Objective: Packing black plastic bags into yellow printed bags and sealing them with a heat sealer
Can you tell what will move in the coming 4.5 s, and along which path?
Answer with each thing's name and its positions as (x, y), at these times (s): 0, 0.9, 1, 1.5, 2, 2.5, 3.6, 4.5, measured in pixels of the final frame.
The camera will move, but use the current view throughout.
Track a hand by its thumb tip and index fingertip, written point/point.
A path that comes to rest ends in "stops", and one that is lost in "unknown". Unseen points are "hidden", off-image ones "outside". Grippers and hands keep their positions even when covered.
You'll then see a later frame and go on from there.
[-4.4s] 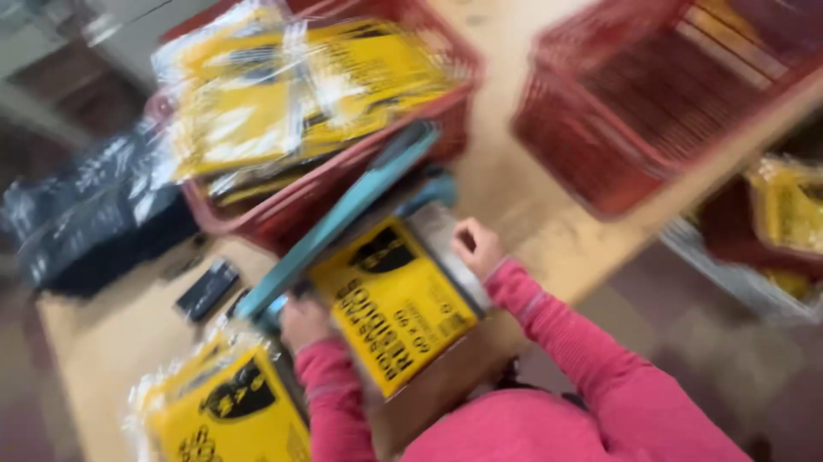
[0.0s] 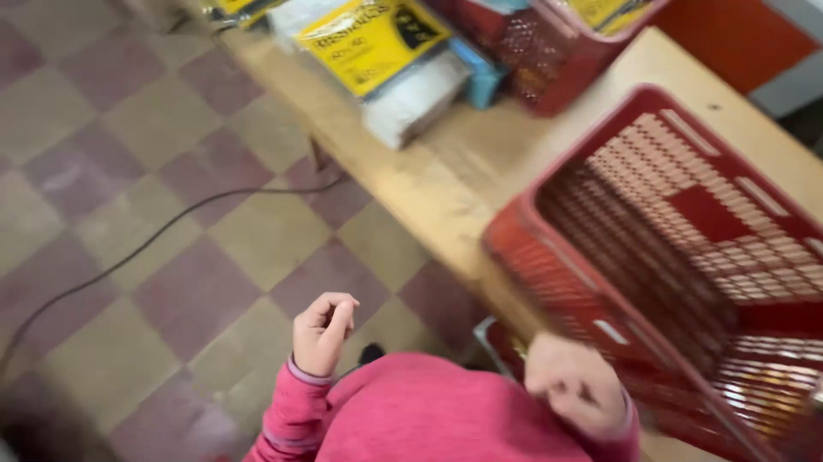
teal heat sealer: (478, 64) (478, 64) (478, 64) (478, 64) (444, 20) (426, 31) (421, 19) (416, 2)
yellow printed bag pack: (373, 36) (373, 36) (372, 47) (375, 64) (372, 50) (372, 39) (364, 16) (355, 9)
left hand: (349, 307)/(357, 315) (300, 88)/(293, 79) (321, 64)/(313, 55) (375, 29)/(366, 19) (372, 19)/(368, 16) (372, 14)/(364, 14) (351, 115)/(361, 92) (337, 90)/(351, 85)
right hand: (555, 403)/(569, 401) (422, 95)/(429, 87) (434, 89)/(444, 86) (460, 79)/(468, 86) outside (442, 14)/(467, 38) (442, 22)/(465, 45) (444, 24)/(471, 47)

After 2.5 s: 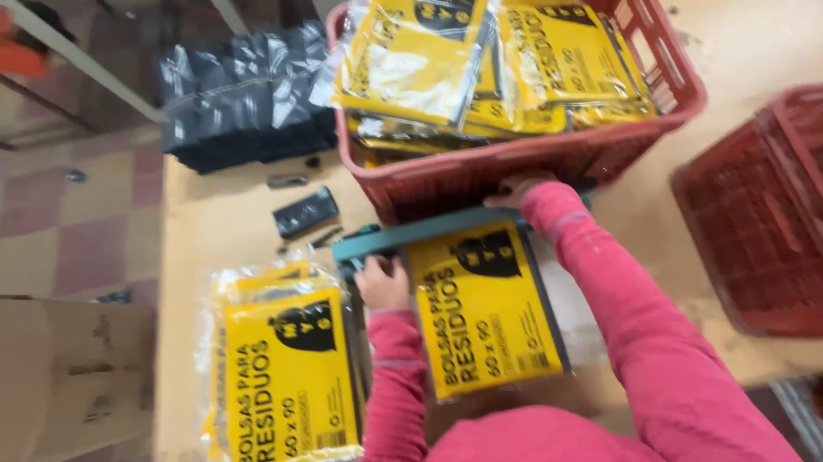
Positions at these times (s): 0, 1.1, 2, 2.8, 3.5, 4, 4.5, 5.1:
teal heat sealer: (460, 223) (457, 226) (457, 222) (483, 215) stops
yellow printed bag pack: (486, 308) (485, 315) (480, 313) (486, 303) (501, 325) (607, 337) (670, 297) (656, 312)
left hand: (396, 261)/(387, 268) (537, 377)/(510, 347) (495, 372)/(498, 354) (500, 368)/(502, 360) (437, 312)/(401, 291) (501, 291)/(502, 290) (334, 360)/(332, 361) (234, 364)/(231, 372)
right hand: (484, 206)/(499, 190) (480, 208)/(495, 192) (478, 205)/(498, 187) (517, 241)/(526, 235) (558, 301)/(561, 291) (686, 320)/(698, 328) (722, 289)/(732, 275) (654, 285)/(662, 265)

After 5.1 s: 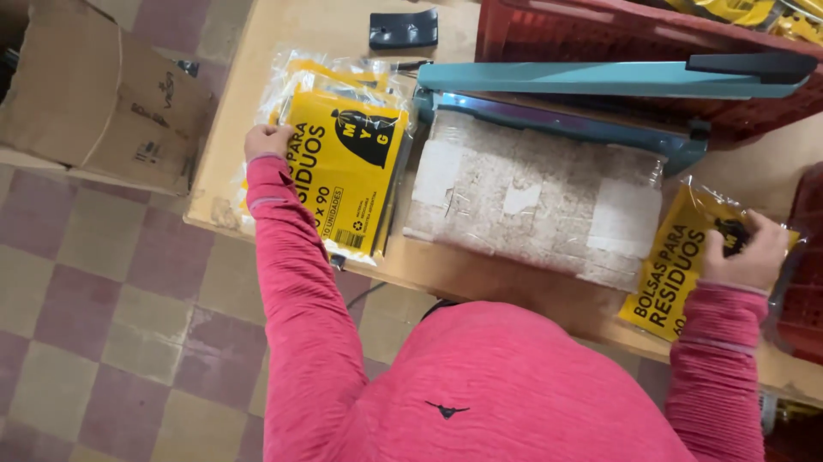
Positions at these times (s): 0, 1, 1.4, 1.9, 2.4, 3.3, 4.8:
teal heat sealer: (611, 80) (611, 80) (611, 80) (611, 80) (592, 80) (561, 103) (590, 80)
yellow printed bag pack: (697, 267) (715, 276) stops
yellow printed bag pack: (341, 169) (513, 148) (552, 215) (531, 193) (536, 192) (546, 195) (543, 192)
left hand: (288, 132)/(283, 138) (442, 218)/(426, 234) (492, 163)/(493, 151) (476, 127)/(479, 104) (472, 124)/(467, 103) (297, 128)/(276, 126) (276, 113)/(276, 125)
right hand: (721, 232)/(745, 216) (517, 226)/(536, 171) (600, 187)/(614, 187) (623, 137)/(622, 143) (626, 35)/(650, 49) (609, 94)/(618, 95) (604, 193)/(615, 194)

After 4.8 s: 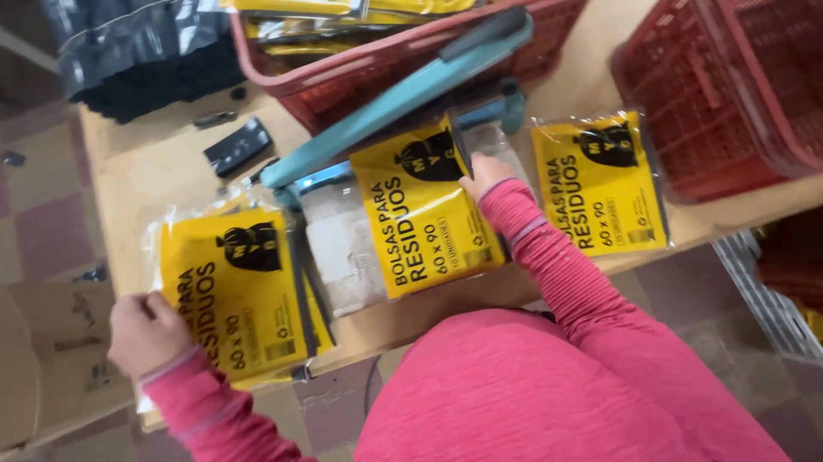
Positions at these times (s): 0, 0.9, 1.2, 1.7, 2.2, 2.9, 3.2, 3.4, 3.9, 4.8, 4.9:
teal heat sealer: (399, 100) (399, 100) (399, 100) (399, 100) (380, 131) (382, 139) (384, 138) (390, 137) (388, 102) stops
yellow printed bag pack: (424, 205) (603, 189) (603, 189) (603, 189) (603, 189) (603, 189) (603, 189) (603, 189) (603, 189) hidden hidden
yellow printed bag pack: (229, 293) (425, 223) (429, 224) (423, 214) (415, 211) (424, 214) (424, 214) (424, 214) (419, 211) (577, 185) (582, 190)
yellow printed bag pack: hidden (215, 291) (215, 291) (215, 291) (215, 291) (232, 285) (237, 294) (231, 291) (209, 286) (438, 207) (434, 211)
left hand: (150, 295)/(157, 304) (353, 221)/(351, 223) (345, 195)/(338, 195) (338, 194)/(327, 174) (326, 185)/(319, 181) (156, 292)/(155, 306) (145, 292)/(152, 293) (145, 282)/(153, 293) (120, 283)/(122, 293) (331, 208)/(330, 211) (348, 208)/(346, 210)
right hand: (465, 179)/(476, 174) (472, 173)/(473, 167) (458, 136)/(464, 133) (413, 102)/(429, 109) (414, 101)/(421, 96) (425, 109)/(429, 102) (426, 107)/(431, 100) (422, 109)/(433, 100) (431, 165)/(454, 152) (606, 162)/(626, 144) (583, 150)/(595, 138)

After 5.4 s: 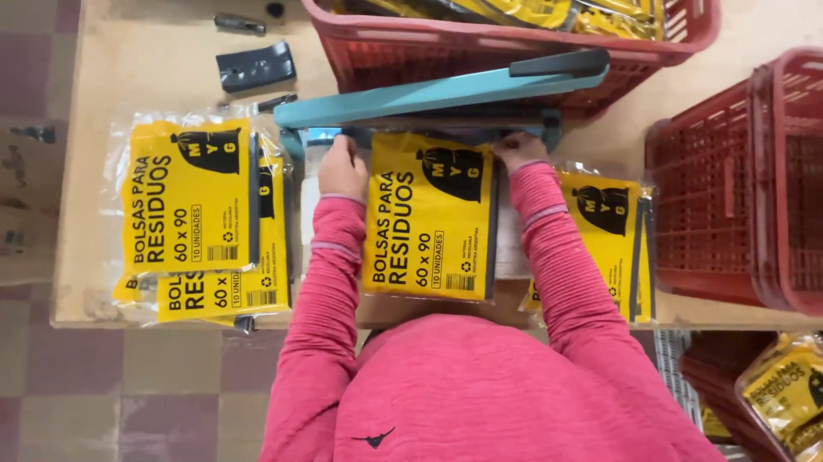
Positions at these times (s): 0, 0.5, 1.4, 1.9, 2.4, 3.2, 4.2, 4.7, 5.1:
teal heat sealer: (442, 92) (442, 92) (417, 115) (424, 119) (422, 117) (436, 87) stops
yellow printed bag pack: (431, 216) (430, 207) (422, 204) (424, 203) (424, 203) (419, 211) (595, 234) stops
yellow printed bag pack: (193, 195) (193, 195) (193, 195) (205, 200) (188, 192) (208, 231) (420, 213) (423, 204) (426, 201)
left hand: (357, 158)/(354, 154) (354, 156)/(353, 137) (335, 156)/(330, 149) (115, 171)/(107, 183) (77, 153)/(88, 162) (129, 220)/(113, 285) (355, 159)/(342, 160) (347, 153)/(354, 130) (353, 146)/(362, 129)
right hand: (490, 148)/(497, 147) (493, 125)/(502, 128) (467, 102)/(474, 96) (470, 104)/(475, 100) (462, 100)/(472, 98) (458, 196)/(474, 193) (481, 142)/(488, 147) (483, 125)/(491, 128) (487, 125)/(494, 122)

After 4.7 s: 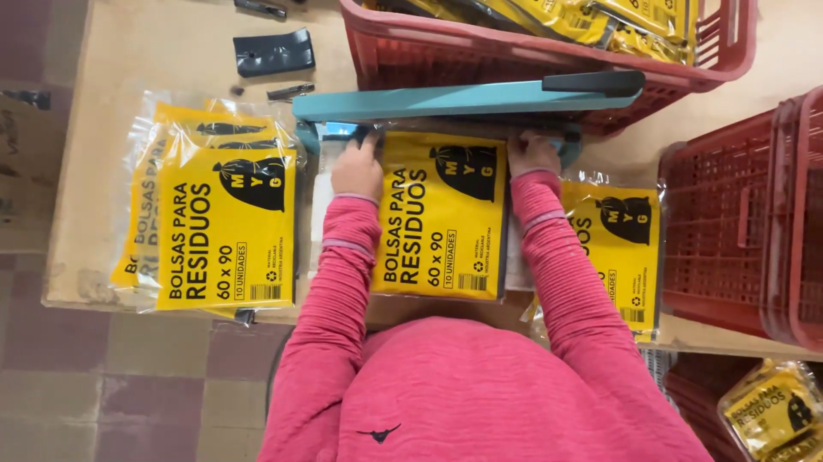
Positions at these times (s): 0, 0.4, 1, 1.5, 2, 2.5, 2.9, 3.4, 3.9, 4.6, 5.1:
teal heat sealer: (468, 99) (468, 99) (468, 99) (445, 117) (440, 124) (446, 119) (456, 117) (467, 96) stops
yellow printed bag pack: (440, 214) (444, 213) (444, 212) (444, 213) (449, 214) (449, 214) (449, 214) (450, 209) (595, 249) (615, 255) (615, 255)
yellow printed bag pack: (229, 228) (229, 228) (229, 228) (229, 228) (229, 228) (242, 235) (239, 224) (232, 243) (450, 242) (442, 211) (441, 210)
left hand: (368, 157)/(377, 134) (374, 150)/(385, 134) (374, 155)/(378, 127) (372, 150)/(362, 139) (219, 185)/(205, 186) (176, 202)/(166, 211) (180, 189)/(172, 193) (152, 213)/(149, 215) (297, 230)/(295, 224) (367, 149)/(365, 144) (364, 153)/(363, 133)
right hand: (509, 140)/(515, 143) (512, 140)/(520, 138) (501, 130)/(511, 131) (481, 98)/(496, 96) (476, 119)/(493, 108) (477, 111)/(491, 101) (506, 83)/(512, 85) (486, 205)/(515, 201) (624, 242)/(641, 245) (508, 134)/(513, 136) (482, 117)/(496, 126)

